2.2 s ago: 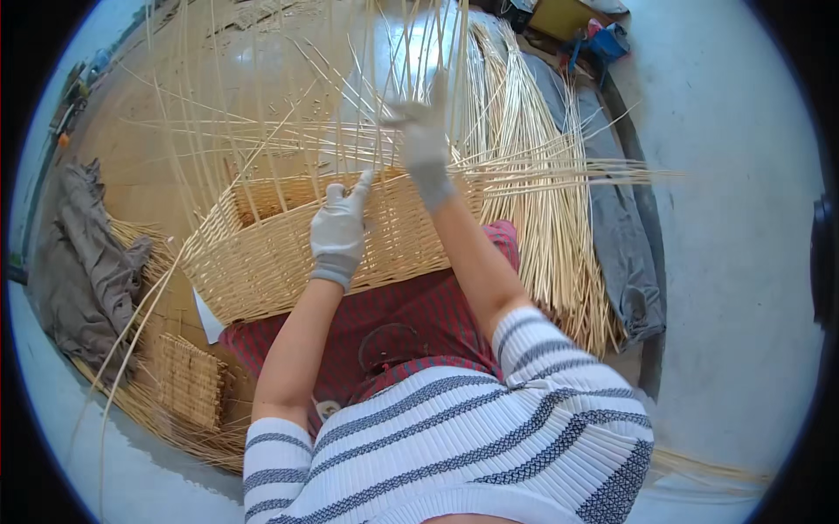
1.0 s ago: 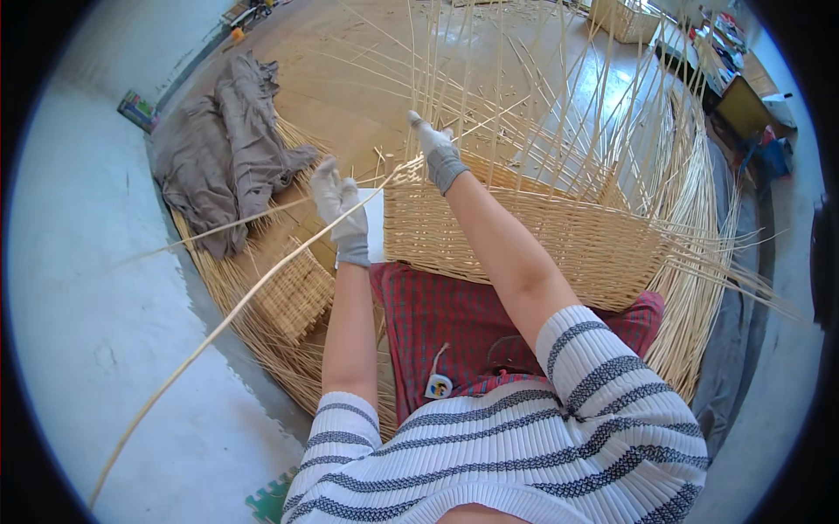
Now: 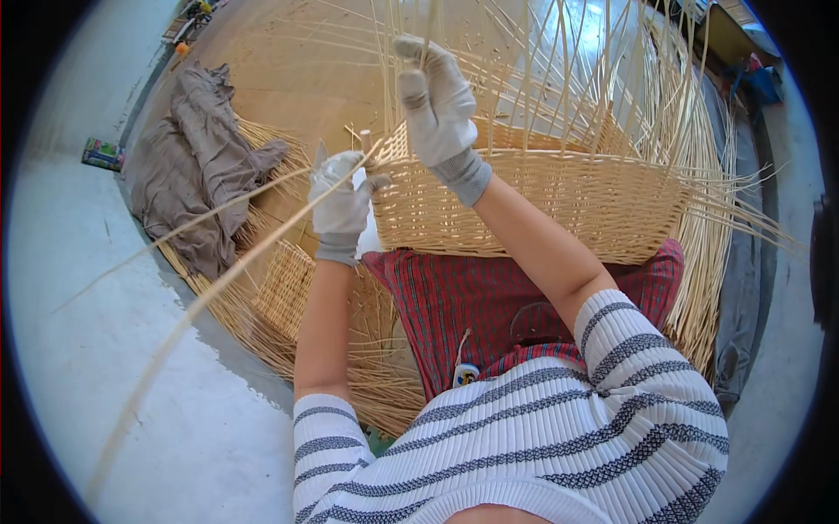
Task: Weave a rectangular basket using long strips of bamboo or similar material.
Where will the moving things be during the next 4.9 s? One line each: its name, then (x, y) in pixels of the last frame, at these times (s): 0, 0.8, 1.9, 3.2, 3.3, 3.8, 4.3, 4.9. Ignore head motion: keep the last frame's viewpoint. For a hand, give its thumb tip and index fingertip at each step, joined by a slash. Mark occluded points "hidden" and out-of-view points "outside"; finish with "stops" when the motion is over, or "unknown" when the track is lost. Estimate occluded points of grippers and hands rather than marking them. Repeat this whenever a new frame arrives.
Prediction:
rectangular woven basket: (524, 194) (532, 196) (532, 200) (518, 197) (520, 191) (532, 207) (536, 199) (576, 195)
left hand: (388, 180)/(364, 160) (392, 167)/(360, 158) (438, 127)/(420, 143) (607, 184)/(627, 149) (600, 177)/(620, 146) (366, 182)/(331, 174) (389, 162)/(374, 136) (431, 120)/(426, 112)
right hand: (410, 72)/(402, 47) (462, 115)/(451, 130) (537, 142)/(524, 141) (656, 116)/(662, 94) (685, 149)/(694, 130) (373, 285)/(330, 243) (327, 214)/(316, 209) (457, 17)/outside

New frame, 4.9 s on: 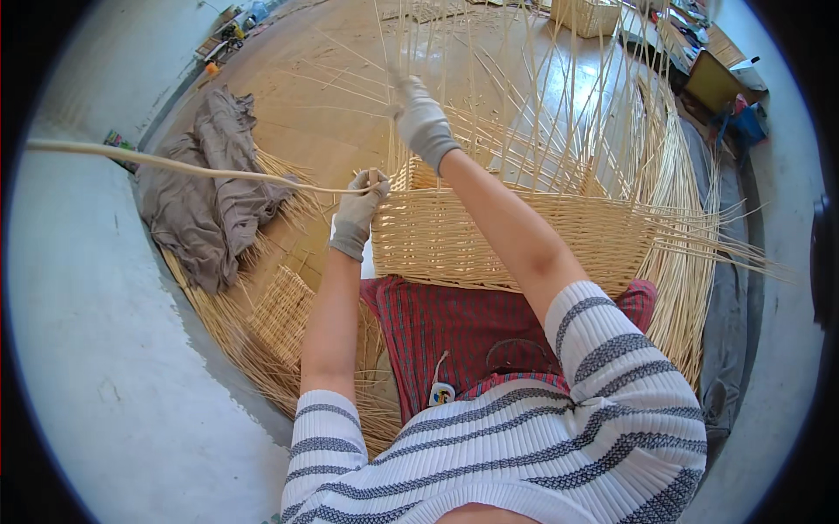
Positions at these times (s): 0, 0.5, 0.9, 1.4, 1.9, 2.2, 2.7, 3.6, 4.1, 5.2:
rectangular woven basket: (511, 233) (474, 243) (475, 240) (471, 244) (460, 246) (479, 242) (470, 239) (473, 240) (468, 242) (474, 229)
left hand: (389, 185)/(385, 180) (395, 197)/(393, 190) (415, 199)/(406, 197) (464, 215)/(467, 176) (499, 220)/(512, 199) (346, 239)/(339, 234) (323, 216)/(326, 211) (383, 241)/(378, 199) (435, 224)/(437, 181) (457, 200)/(443, 151)
right hand: (407, 101)/(403, 84) (481, 207)/(479, 201) (481, 162)/(496, 126) (546, 187)/(558, 165) (554, 219)/(554, 202) (323, 230)/(309, 196) (241, 213)/(229, 214) (400, 145)/(402, 128) (482, 151)/(478, 140) (517, 179)/(510, 156)

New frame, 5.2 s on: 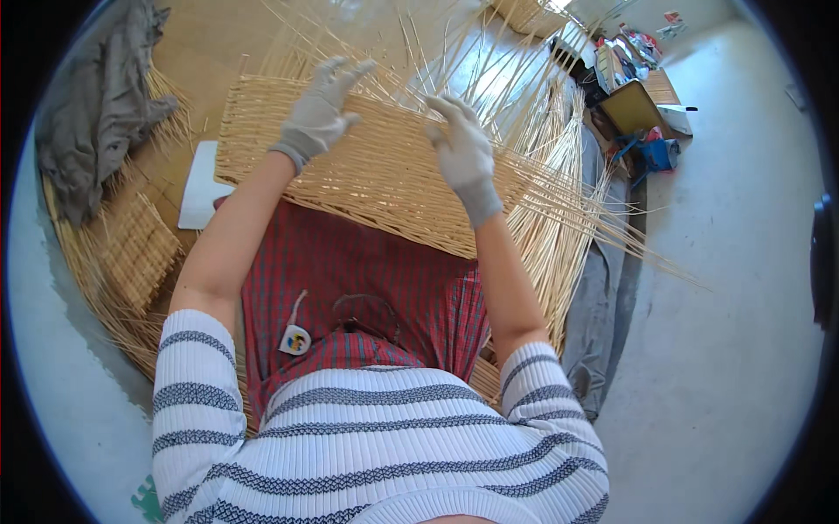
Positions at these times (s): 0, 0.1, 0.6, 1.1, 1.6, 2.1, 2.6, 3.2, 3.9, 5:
small blue and white tape measure: (295, 341) (295, 341) (295, 341) (295, 341) (295, 341) hidden hidden (409, 351) (404, 311) (391, 270)
left hand: (368, 123)/(377, 68) (342, 102)/(365, 54) (325, 124)/(348, 71) (337, 138)/(355, 88) (329, 166)/(339, 129) (282, 243)/(284, 232) (375, 339)/(386, 302) (392, 360)/(386, 330) (397, 266)/(401, 280) (389, 231)/(393, 219)
right hand: (442, 124)/(444, 99) (416, 105)/(431, 81) (376, 116)/(412, 86) (349, 114)/(380, 97) (309, 244)/(301, 217) (303, 355)/(296, 333) (353, 306)/(354, 298) (405, 339)/(404, 336) (428, 367)/(435, 372) (406, 398)/(408, 396)

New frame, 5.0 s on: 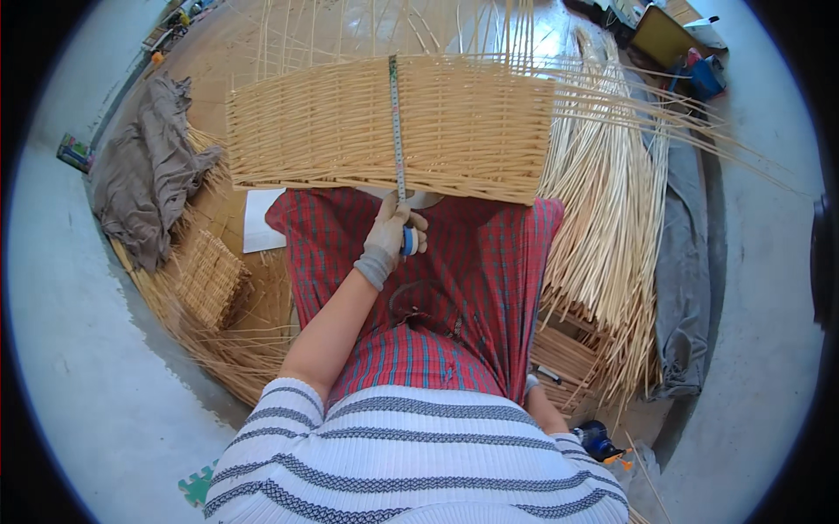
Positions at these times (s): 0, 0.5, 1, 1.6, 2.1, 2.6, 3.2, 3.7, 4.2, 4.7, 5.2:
small blue and white tape measure: (409, 241) (414, 254) (448, 246) (440, 241) (457, 244) (454, 242) hidden hidden hidden hidden hidden
red-handled pruning shears: (544, 373) (544, 373) (544, 373) (544, 373) (544, 373) (525, 378) (544, 263) (468, 188) (458, 115) (432, 103) (398, 95)
bunch of thin wicker offcuts: hidden hidden hidden hidden hidden hidden hidden hidden (451, 0) outside outside
left hand: (404, 204)/(408, 192) (407, 212)/(420, 221) (442, 203)/(455, 214) (429, 201)/(442, 206) (450, 201)/(463, 212) (454, 201)/(463, 204) (427, 179)/(435, 192) (469, 81)/(472, 76) (424, 62)/(435, 61) (393, 48)/(403, 51) (340, 43)/(347, 52)
right hand: (499, 384)/(502, 382) (504, 367)/(504, 371) (496, 375)/(498, 376) (500, 378)/(503, 373) (502, 377)/(504, 373) (524, 374)/(534, 364) (510, 294)/(526, 263) (462, 238)/(487, 194) (452, 154)/(487, 116) (439, 139)/(458, 102) (412, 128)/(427, 94)

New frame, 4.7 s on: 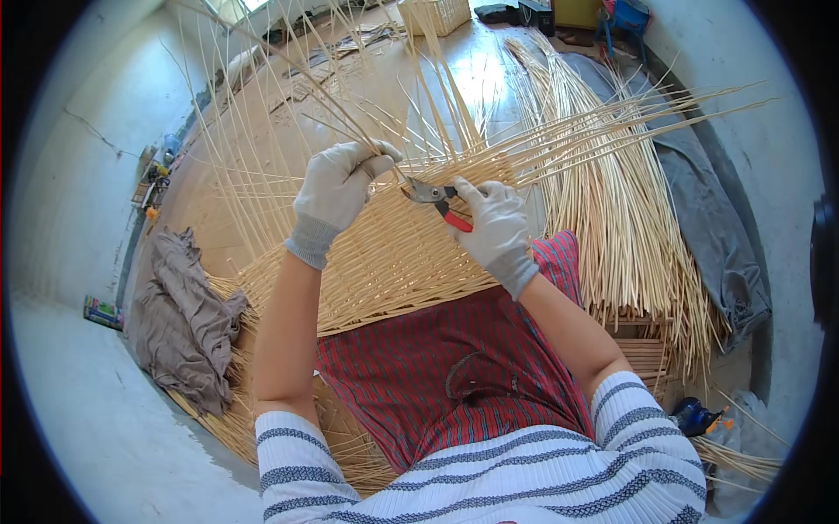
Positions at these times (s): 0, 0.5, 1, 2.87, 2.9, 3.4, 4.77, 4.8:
rectangular woven basket: (393, 249) (393, 249) (393, 249) (393, 249) (393, 249) (393, 249) (365, 241) (381, 233)
small blue and white tape measure: hidden hidden hidden (374, 444) (366, 445) (463, 387) (513, 105) (506, 78)
red-handled pruning shears: (437, 200) (407, 202) (495, 129) (613, 310) (609, 308) (625, 274) stops
bunch of thin wicker offcuts: (334, 111) (289, 128) (376, 166) hidden hidden hidden hidden hidden
left hand: (381, 160)/(391, 158) (333, 175)/(342, 180) (401, 179)/(403, 183) (347, 437)/(353, 439) (342, 420)/(349, 421) (447, 342)/(456, 337) (133, 271)/(154, 250) (140, 268)/(161, 245)
right hand: (456, 221)/(460, 181) (428, 219)/(430, 183) (527, 113)/(495, 97) (601, 322)/(606, 303) (605, 319)/(610, 300) (487, 376)/(477, 329) (507, 115)/(522, 102) (497, 80)/(511, 67)

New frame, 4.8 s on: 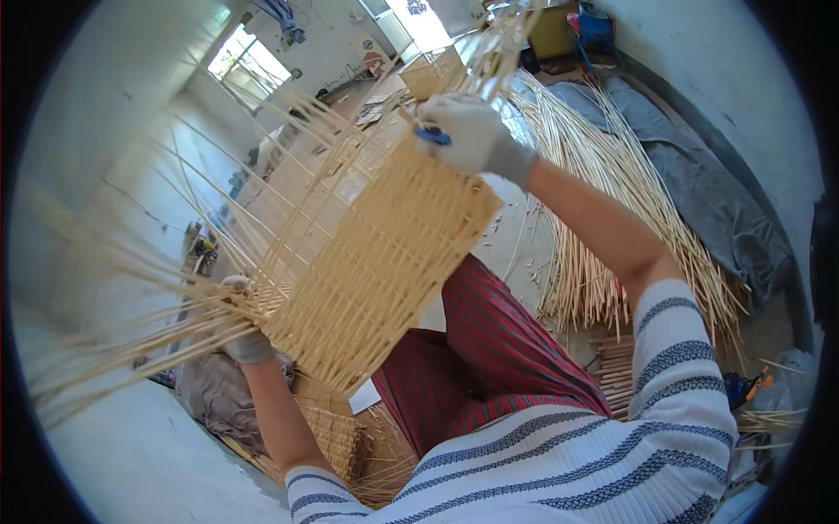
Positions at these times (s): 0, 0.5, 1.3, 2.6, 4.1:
rectangular woven basket: (374, 255) (423, 266) (440, 256) (419, 260) (429, 282)
small blue and white tape measure: (433, 135) (446, 149) (453, 149) (491, 182) (529, 346)
left hand: (209, 296)/(226, 280) (293, 258)/(310, 251) (320, 250)/(333, 243) (337, 318)/(309, 317) (390, 332)/(365, 334)
right hand: (426, 139)/(435, 126) (449, 161)/(461, 149) (448, 161)/(468, 145) (485, 194)/(483, 172) (448, 303)/(430, 281)

